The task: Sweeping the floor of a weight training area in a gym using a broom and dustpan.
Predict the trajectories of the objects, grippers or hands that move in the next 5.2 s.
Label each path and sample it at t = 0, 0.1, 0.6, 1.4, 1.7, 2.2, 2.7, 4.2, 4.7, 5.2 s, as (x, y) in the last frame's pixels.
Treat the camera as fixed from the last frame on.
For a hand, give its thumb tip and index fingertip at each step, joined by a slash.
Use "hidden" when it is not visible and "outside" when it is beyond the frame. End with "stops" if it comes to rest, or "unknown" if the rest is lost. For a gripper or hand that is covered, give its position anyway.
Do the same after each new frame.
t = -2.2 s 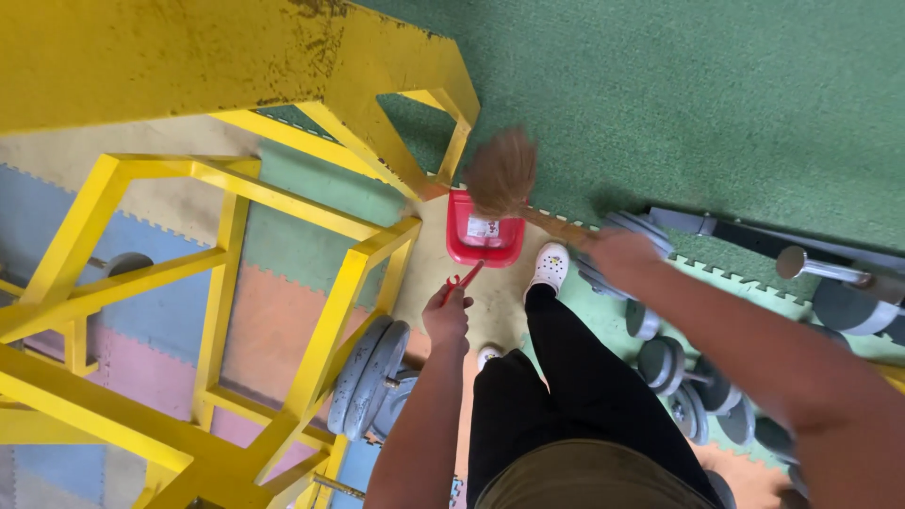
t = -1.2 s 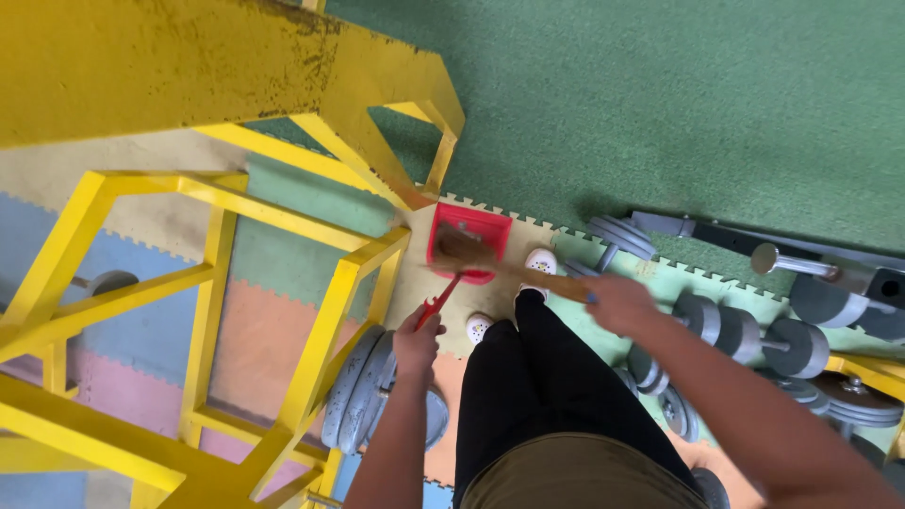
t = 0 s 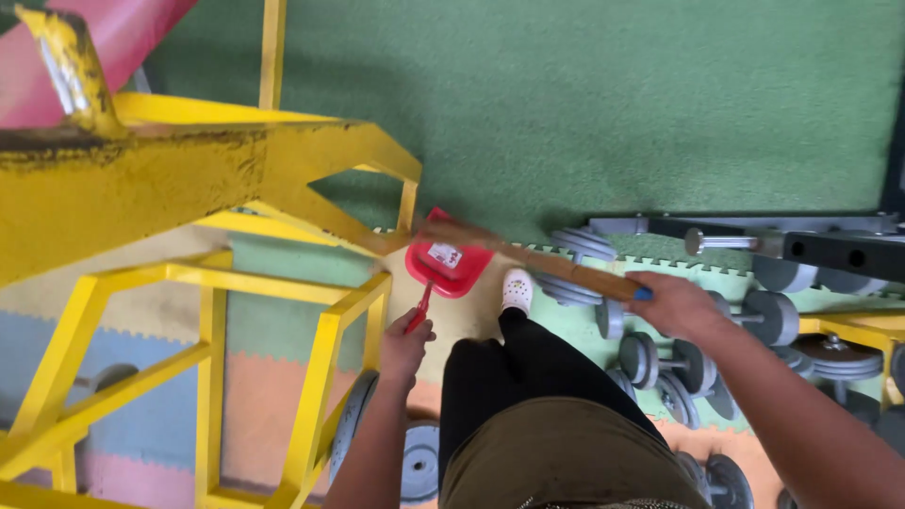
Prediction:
red plastic dustpan: (445, 260) (460, 237) (537, 112) outside (564, 2) outside outside outside outside outside
straw hand broom: (523, 254) (553, 221) (682, 170) (557, 107) (658, 123) (568, 79) (769, 134) (748, 93) (890, 33) outside
left hand: (430, 321)/(421, 309) (434, 308)/(426, 295) (496, 182)/(494, 161) (536, 43)/(535, 34) (539, 51)/(536, 41) (541, 24)/(539, 16) outside (732, 22)/(729, 13) outside outside
right hand: (622, 308)/(626, 275) (654, 297)/(663, 260) (672, 269)/(692, 242) (561, 167)/(564, 167) (654, 225)/(668, 224) (578, 143)/(577, 146) (742, 190)/(748, 194) (721, 136)/(714, 144) (854, 132)/(840, 153) (885, 140)/(896, 158)

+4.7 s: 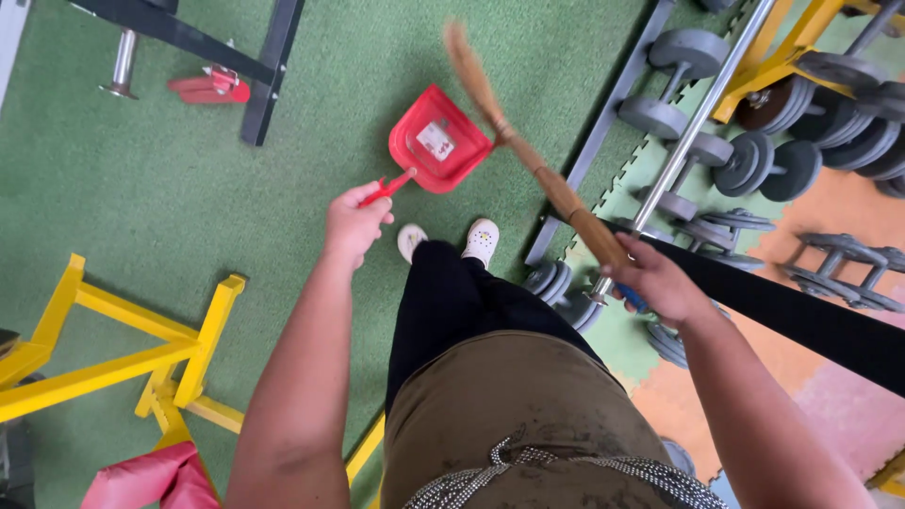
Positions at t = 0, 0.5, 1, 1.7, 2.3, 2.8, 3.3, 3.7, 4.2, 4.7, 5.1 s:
red plastic dustpan: (438, 143) (442, 46) (436, 4) outside outside outside outside outside outside outside outside
straw hand broom: (530, 158) (617, 92) (525, 96) (591, 66) outside (681, 17) outside outside outside outside outside
left hand: (388, 201)/(381, 185) (419, 97)/(412, 80) (411, 55)/(406, 41) (410, 41)/(409, 26) outside outside outside outside outside outside outside
right hand: (603, 274)/(610, 241) (619, 196)/(638, 166) (530, 161)/(545, 150) (601, 143)/(615, 133) (590, 126)/(612, 103) (671, 47)/(672, 65) (605, 62)/(621, 60) (696, 66)/(705, 75) (661, 44)/(669, 48) (617, 52)/(628, 55) (691, 46)/(695, 43)

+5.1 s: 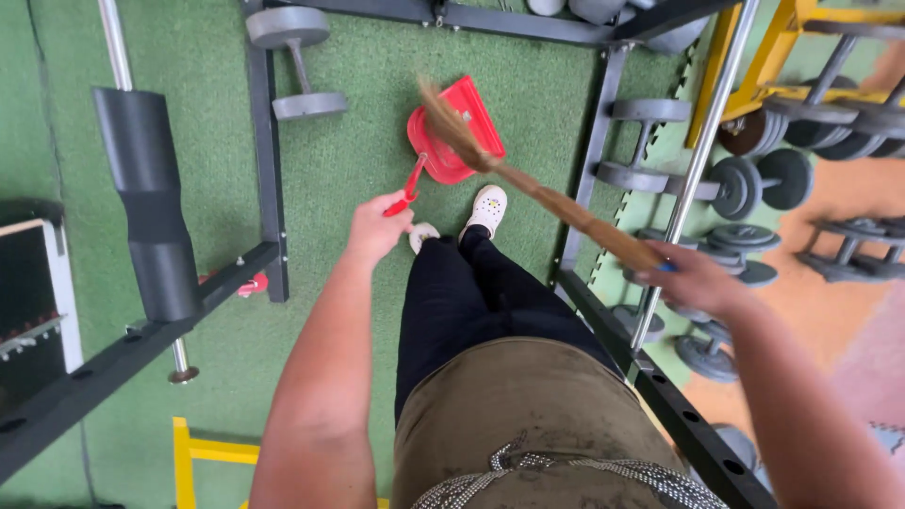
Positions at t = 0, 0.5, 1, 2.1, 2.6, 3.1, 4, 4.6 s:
red plastic dustpan: (451, 139) (370, 154) (316, 174) (337, 175) (346, 245) (350, 272) (344, 301) (319, 318)
straw hand broom: (526, 184) (596, 134) (373, 170) (401, 122) outside (372, 206) (394, 265) (340, 179)
left hand: (409, 214)/(403, 194) (341, 244)/(336, 229) (325, 214)/(319, 204) (390, 236)/(380, 228) (398, 303)/(388, 297) (398, 302)/(388, 296) (393, 326)/(382, 317) (366, 328)/(358, 326)
right hand: (639, 278)/(643, 247) (638, 174)/(645, 183) (436, 201)/(449, 199) (507, 66)/(482, 45) outside (483, 160)/(446, 142) (469, 242)/(458, 218) (400, 180)/(397, 159)

